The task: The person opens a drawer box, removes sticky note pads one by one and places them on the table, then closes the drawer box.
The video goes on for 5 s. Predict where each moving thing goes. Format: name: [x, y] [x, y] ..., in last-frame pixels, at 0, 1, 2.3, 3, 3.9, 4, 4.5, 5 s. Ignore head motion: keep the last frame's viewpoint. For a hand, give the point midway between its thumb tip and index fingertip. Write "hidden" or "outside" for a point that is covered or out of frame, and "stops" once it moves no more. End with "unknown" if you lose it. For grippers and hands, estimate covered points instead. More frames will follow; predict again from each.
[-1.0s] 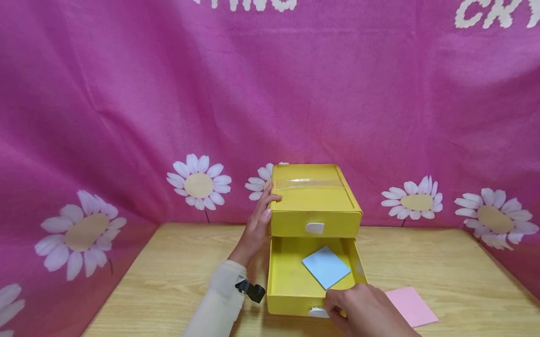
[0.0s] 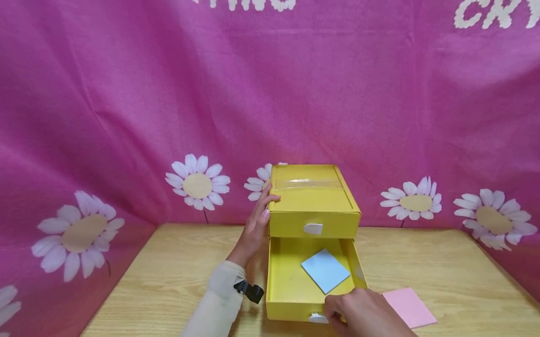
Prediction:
right hand: [335, 316] [334, 316] [335, 284] [330, 277] [322, 276] [323, 276] [321, 276] [319, 273]

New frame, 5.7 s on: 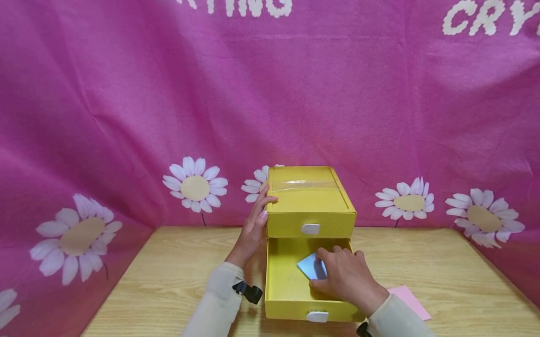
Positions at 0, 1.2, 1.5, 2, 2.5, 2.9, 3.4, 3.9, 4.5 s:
blue sticky note pad: [317, 268] [316, 267] [317, 264] [322, 260] [328, 259] [330, 259] [346, 260] [358, 263] [371, 264]
right hand: [316, 268] [316, 266] [316, 263] [319, 258] [325, 258] [328, 258] [342, 259] [353, 260] [364, 261]

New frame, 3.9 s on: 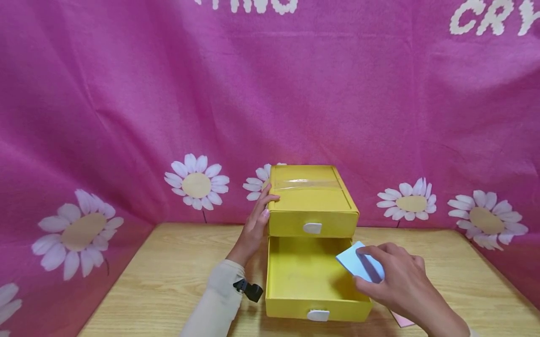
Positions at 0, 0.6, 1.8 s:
blue sticky note pad: [360, 263] [373, 265] [402, 264]
right hand: [355, 261] [365, 261] [393, 262]

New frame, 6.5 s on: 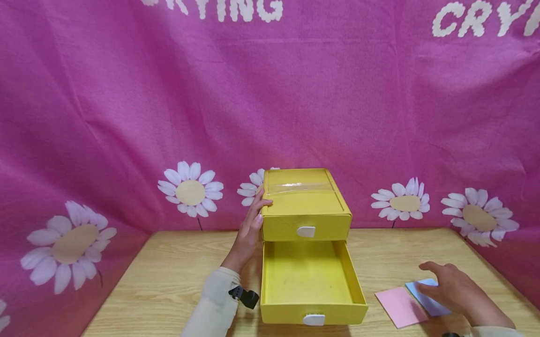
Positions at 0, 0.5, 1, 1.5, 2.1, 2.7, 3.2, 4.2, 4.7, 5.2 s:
right hand: [414, 272] [400, 264] [382, 262] [367, 267] [352, 283] [334, 307] [327, 314] [324, 320] [323, 315] [325, 312]

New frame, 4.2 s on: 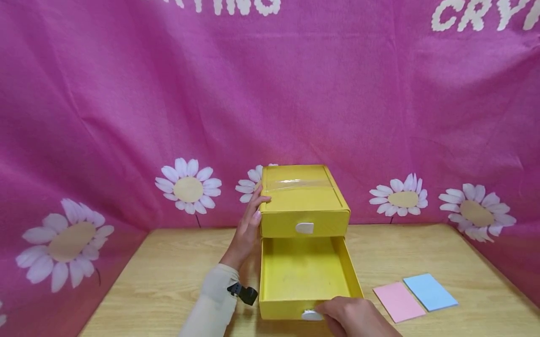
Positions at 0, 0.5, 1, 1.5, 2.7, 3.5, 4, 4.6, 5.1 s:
yellow drawer with white tab handle: [306, 290] [306, 290] [306, 287] [303, 279] [301, 267] [301, 259] [301, 254] [301, 251] [302, 250]
right hand: [323, 316] [322, 311] [324, 308] [320, 299] [318, 279] [313, 263] [313, 255] [313, 252] [311, 249]

